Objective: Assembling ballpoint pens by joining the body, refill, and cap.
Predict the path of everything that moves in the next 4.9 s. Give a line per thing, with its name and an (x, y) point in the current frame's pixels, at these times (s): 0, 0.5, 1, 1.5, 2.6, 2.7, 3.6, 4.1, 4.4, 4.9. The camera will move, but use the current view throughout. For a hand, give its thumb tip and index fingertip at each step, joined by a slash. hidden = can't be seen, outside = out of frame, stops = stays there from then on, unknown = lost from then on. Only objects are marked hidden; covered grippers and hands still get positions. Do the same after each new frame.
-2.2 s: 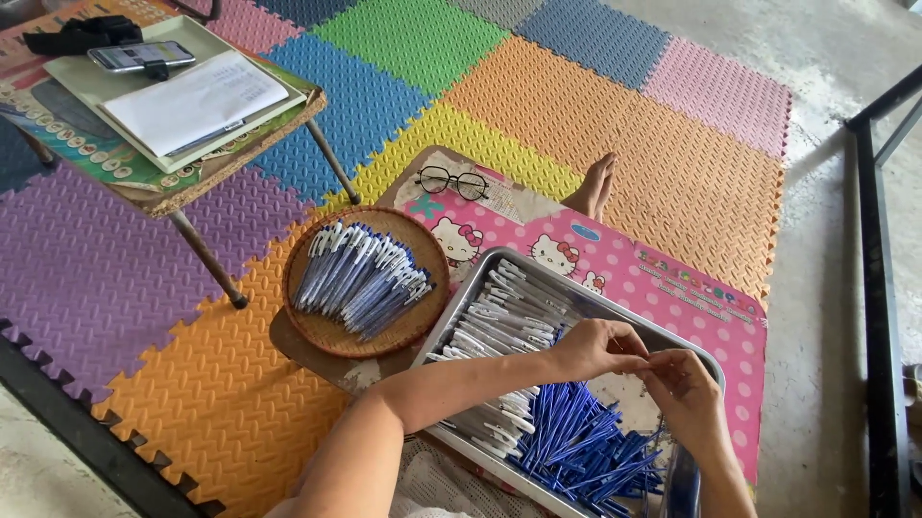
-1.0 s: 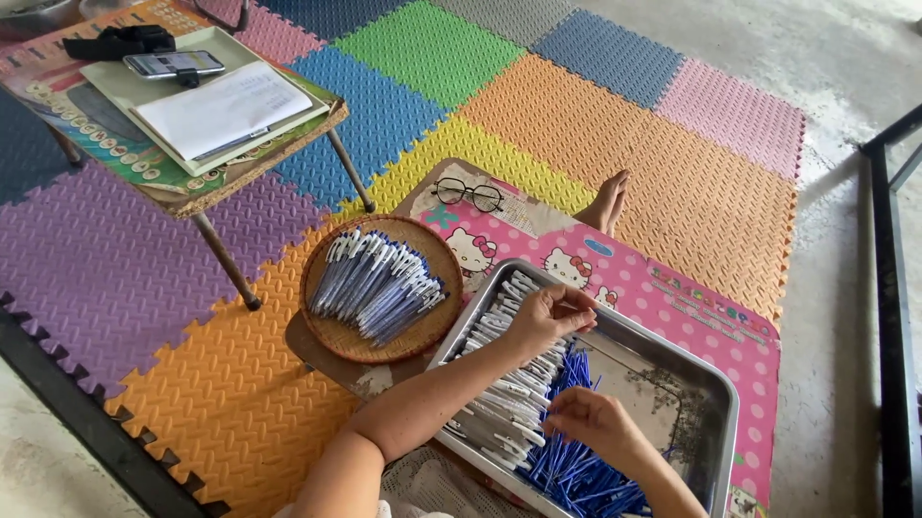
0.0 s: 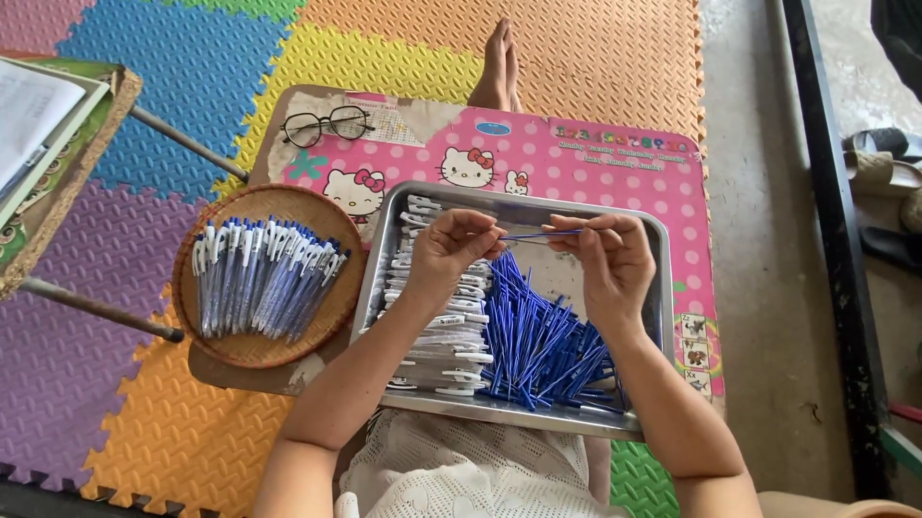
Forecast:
thin blue ink refill: (549, 235) (555, 226) (726, 191) (733, 189) (658, 214) (669, 214) (641, 211) (595, 277) (609, 273) (630, 227)
clear and white pen body: hidden hidden hidden hidden hidden hidden (457, 202) (490, 219) (493, 219) (519, 222)
left hand: (491, 236)/(488, 221) (524, 264)/(514, 217) (536, 307)/(538, 293) (574, 308)/(585, 307) (541, 290)/(546, 273) (493, 245)/(506, 234) (463, 208)/(471, 180) (458, 206)/(458, 202) (462, 208)/(461, 204) (484, 215)/(476, 218)
right hand: (592, 231)/(597, 225) (563, 226)/(545, 220) (731, 197)/(718, 179) (735, 194)/(723, 179) (654, 219)/(638, 207) (666, 219)/(651, 207) (635, 216)/(623, 206) (573, 267)/(570, 260) (586, 262)/(581, 256) (617, 231)/(604, 225)

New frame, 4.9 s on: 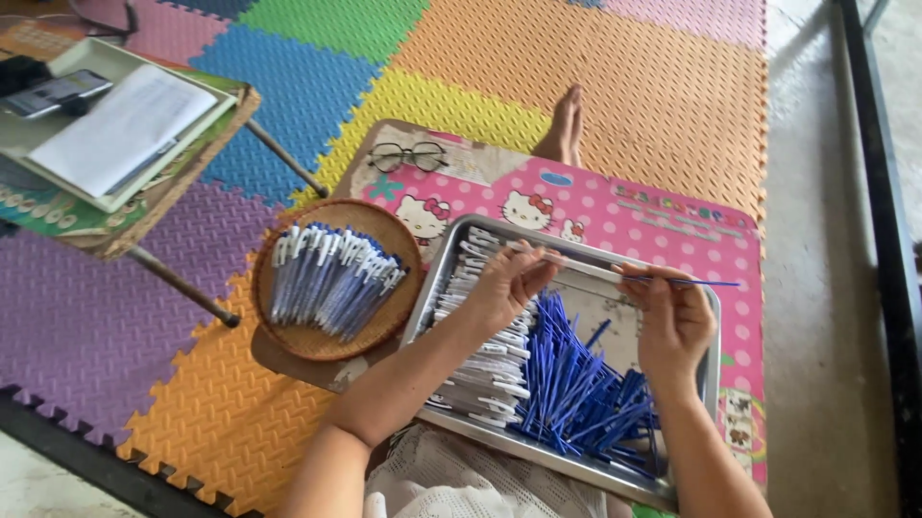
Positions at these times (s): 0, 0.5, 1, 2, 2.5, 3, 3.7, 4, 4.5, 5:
thin blue ink refill: (678, 281) (662, 268) hidden hidden hidden hidden hidden hidden hidden hidden
clear and white pen body: (565, 262) (608, 303) (600, 292) (573, 240) (567, 277) (573, 268) (582, 268) (579, 277) (587, 284) (591, 288)
dark blue pen push cap: hidden hidden hidden hidden hidden (647, 241) (664, 211) (646, 248) (632, 256) (624, 259)
left hand: (531, 251)/(524, 252) (575, 336)/(593, 327) (576, 330)/(594, 318) (566, 279)/(579, 246) (559, 301)/(572, 278) (557, 299)/(573, 274) (562, 307)/(580, 278) (556, 303)/(572, 281) (557, 309)/(577, 288) (560, 319)/(582, 296)
right hand: (665, 283)/(652, 275) (645, 285)/(638, 273) (632, 286)/(628, 256) (648, 310)/(638, 288) (605, 325)/(599, 315) (654, 239)/(664, 229) (707, 184)/(709, 183) (689, 228)/(688, 227) (658, 238)/(660, 235) (639, 240)/(638, 238)

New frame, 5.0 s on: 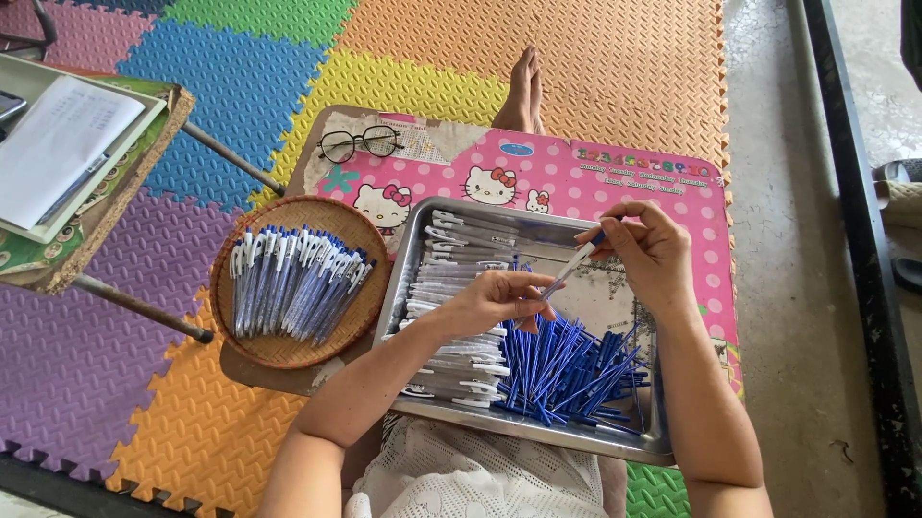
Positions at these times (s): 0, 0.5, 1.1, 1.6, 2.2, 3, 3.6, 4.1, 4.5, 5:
clear and white pen body: (568, 270) (570, 272) (576, 263) (559, 244) (557, 249) (567, 263) (578, 259) (576, 260) (579, 258) (574, 265)
dark blue pen push cap: (598, 239) (597, 243) (588, 223) (580, 203) hidden hidden (609, 235) stops
left hand: (539, 306)/(559, 280) (541, 308)/(560, 279) (545, 310)/(566, 277) (537, 289)/(551, 260) (536, 293)/(552, 261) (538, 288)/(553, 263) (542, 290)/(559, 264) (548, 296)/(563, 272) stops
right hand: (611, 218)/(610, 215) (605, 225)/(595, 231) (613, 228)/(596, 208) (710, 169)/(698, 133) (577, 229)/(570, 205) (610, 231)/(563, 233) (567, 268)/(567, 255) (605, 236)/(557, 260) (571, 268)/(566, 256) (603, 236)/(562, 262)

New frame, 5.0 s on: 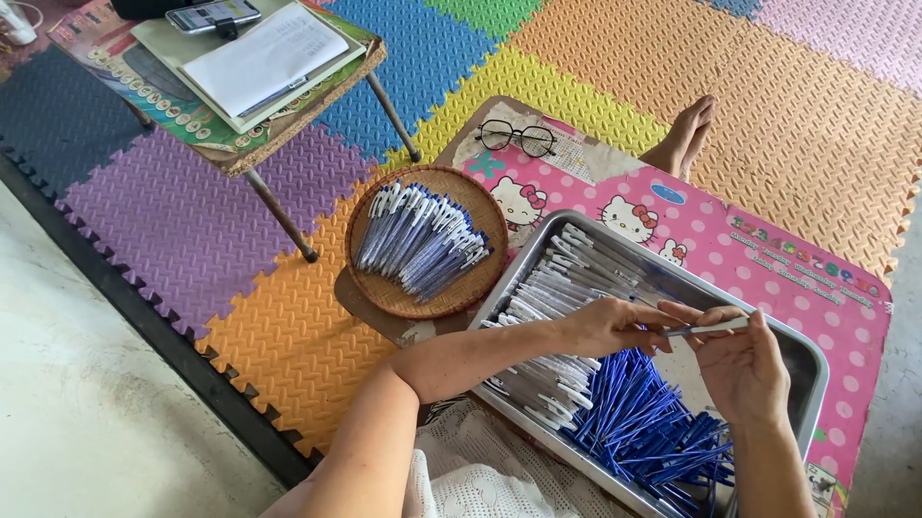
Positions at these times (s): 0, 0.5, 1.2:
right hand: (757, 312)/(702, 321) (693, 332)/(697, 317) (716, 319)/(695, 294)

